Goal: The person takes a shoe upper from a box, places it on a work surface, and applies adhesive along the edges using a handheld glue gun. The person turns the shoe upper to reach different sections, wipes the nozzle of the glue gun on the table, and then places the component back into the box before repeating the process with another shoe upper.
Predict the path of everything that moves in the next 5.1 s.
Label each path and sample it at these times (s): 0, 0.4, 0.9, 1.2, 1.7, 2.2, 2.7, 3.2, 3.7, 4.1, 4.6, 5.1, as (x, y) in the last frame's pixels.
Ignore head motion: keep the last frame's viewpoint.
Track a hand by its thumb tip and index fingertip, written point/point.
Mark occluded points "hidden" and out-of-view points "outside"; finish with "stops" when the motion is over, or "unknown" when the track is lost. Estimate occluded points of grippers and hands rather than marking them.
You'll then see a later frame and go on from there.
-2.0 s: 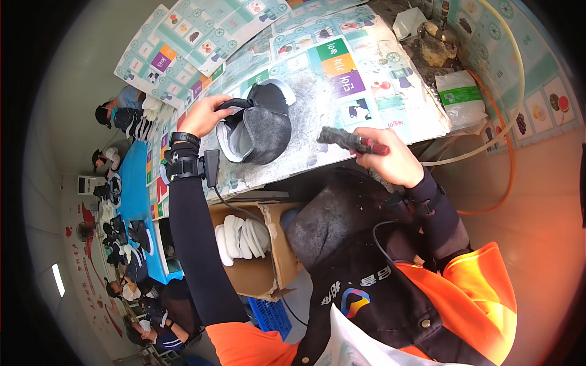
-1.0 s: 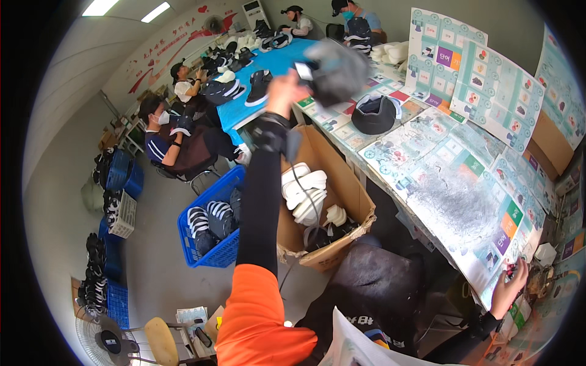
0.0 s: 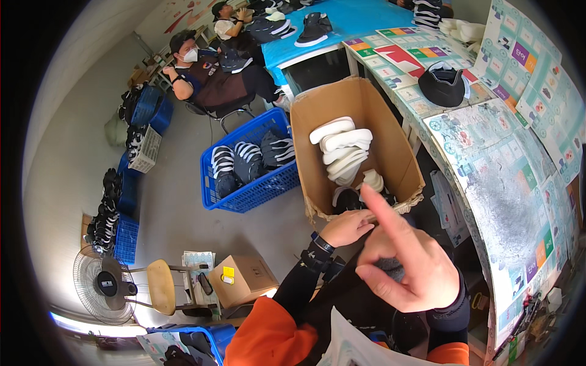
left hand: (371, 229)/(374, 210) (326, 247)/(327, 167) (347, 200)/(324, 165) (353, 191)/(336, 161) (372, 222)/(366, 218) (370, 220)/(363, 215) (367, 220)/(361, 213) (369, 220)/(357, 213) (426, 202)/(416, 191) (497, 310)/(500, 295) (500, 326)/(504, 312) (502, 294)/(501, 281)
right hand: (371, 273)/(370, 190) (466, 275)/(427, 192) (419, 248)/(423, 216) (414, 250)/(391, 224) (457, 218)/(457, 196) (504, 239)/(509, 230) (502, 241)/(502, 237) (498, 246)/(499, 243) (499, 305)/(506, 301) (504, 326)/(511, 326) (505, 341)/(512, 341) (503, 327)/(513, 326)

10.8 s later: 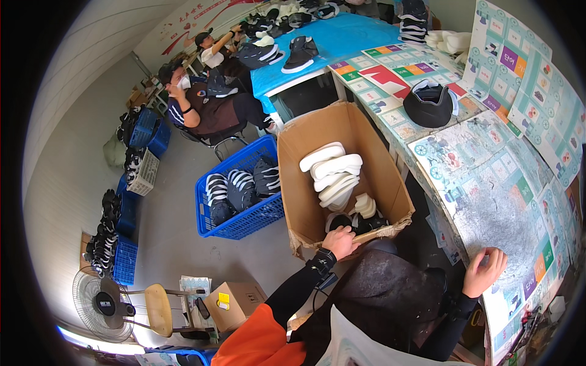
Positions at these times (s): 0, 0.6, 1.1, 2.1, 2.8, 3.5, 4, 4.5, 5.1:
black shoe upper with white lining: (429, 104) (429, 104) (429, 104) (421, 96) (458, 150) (380, 262) (375, 276) (375, 280) (399, 256)
left hand: (358, 244)/(351, 239) (358, 246)/(351, 239) (356, 246)/(348, 237) (414, 91)/(416, 86) (434, 91)/(428, 80) (364, 246)/(371, 227) (360, 253)/(360, 248) (363, 245)/(363, 251) (397, 206)/(418, 213)
right hand: (486, 250)/(487, 254) (479, 252)/(482, 255) (480, 251)/(484, 254) (474, 250)/(480, 253) (477, 249)/(498, 232) (405, 257)/(412, 240) (402, 267)/(404, 265) (403, 264)/(400, 266) (462, 240)/(467, 233)

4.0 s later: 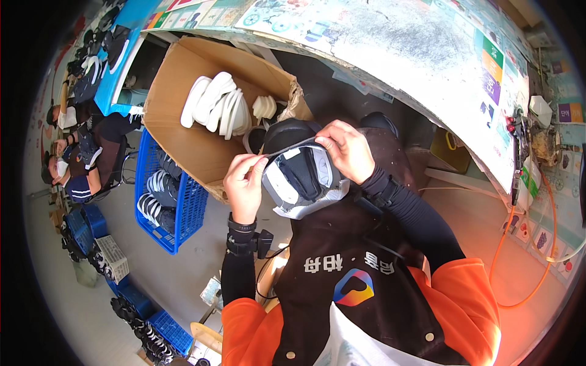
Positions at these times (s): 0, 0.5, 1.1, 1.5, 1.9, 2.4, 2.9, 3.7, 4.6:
black shoe upper with white lining: (300, 169) (306, 173) (295, 137) (404, 44) (398, 23) (414, 19) (410, 19) (415, 20) (418, 22)
black and red glue gun with hoses: (519, 145) (519, 145) (519, 145) (519, 145) (519, 145) (516, 130) (501, 107) (498, 97) (485, 97)
left hand: (265, 160)/(263, 155) (262, 151)/(268, 156) (251, 89)/(280, 79) (302, 24)/(321, 11) outside outside outside outside outside
right hand: (318, 141)/(320, 138) (319, 137)/(319, 141) (355, 69)/(360, 59) (409, 76)/(412, 60) (385, 94)/(370, 89) (515, 142)/(520, 137) (498, 134)/(493, 119) (496, 113)/(495, 115) (484, 117)/(479, 110)

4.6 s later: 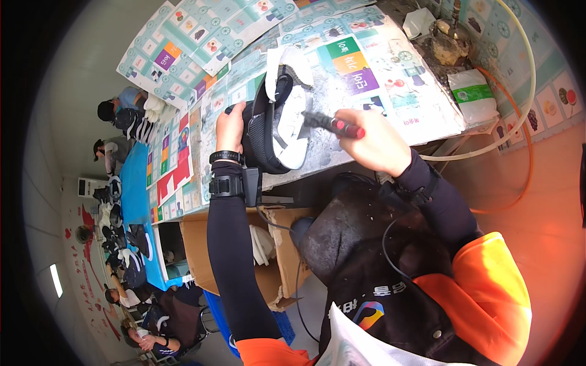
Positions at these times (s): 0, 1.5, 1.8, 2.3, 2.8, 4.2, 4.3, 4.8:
black shoe upper with white lining: (277, 112) (262, 103) (266, 103) (269, 105) (253, 108) (264, 127) (263, 129) (275, 127)
black and red glue gun with hoses: (332, 125) (318, 122) (325, 126) (335, 122) (334, 118) (320, 127) (327, 114) (353, 98)
left hand: (242, 102)/(248, 105) (226, 102)/(231, 97) (227, 97)/(235, 95) (232, 102)/(235, 97) (209, 109)/(221, 97) (225, 124)/(227, 108) (226, 126)/(227, 107) (237, 108)/(245, 111)
right hand: (347, 138)/(342, 135) (340, 132)/(336, 128) (344, 135)/(339, 132) (353, 131)/(346, 127) (349, 141)/(343, 133) (335, 132)/(329, 135) (338, 125)/(333, 124) (359, 124)/(351, 116)

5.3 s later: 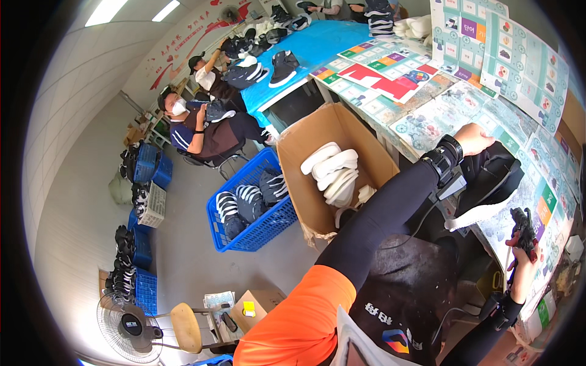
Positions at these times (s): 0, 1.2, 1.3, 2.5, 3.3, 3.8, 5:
black shoe upper with white lining: (485, 181) (491, 166) (491, 166) (467, 151) stops
black and red glue gun with hoses: (524, 232) (530, 239) (530, 238) (532, 265) (545, 275) (543, 284) hidden
left hand: (492, 142)/(483, 148) (483, 116)/(485, 125) (481, 115)/(482, 125) (266, 190)/(315, 157) (312, 249)/(345, 243) (265, 211)/(302, 184) (362, 224)/(359, 230)
right hand: (518, 248)/(517, 239) (523, 258)/(526, 243) (522, 256)/(525, 241) (523, 276)/(527, 265) (536, 284)/(546, 280) (535, 289)/(546, 286) unknown

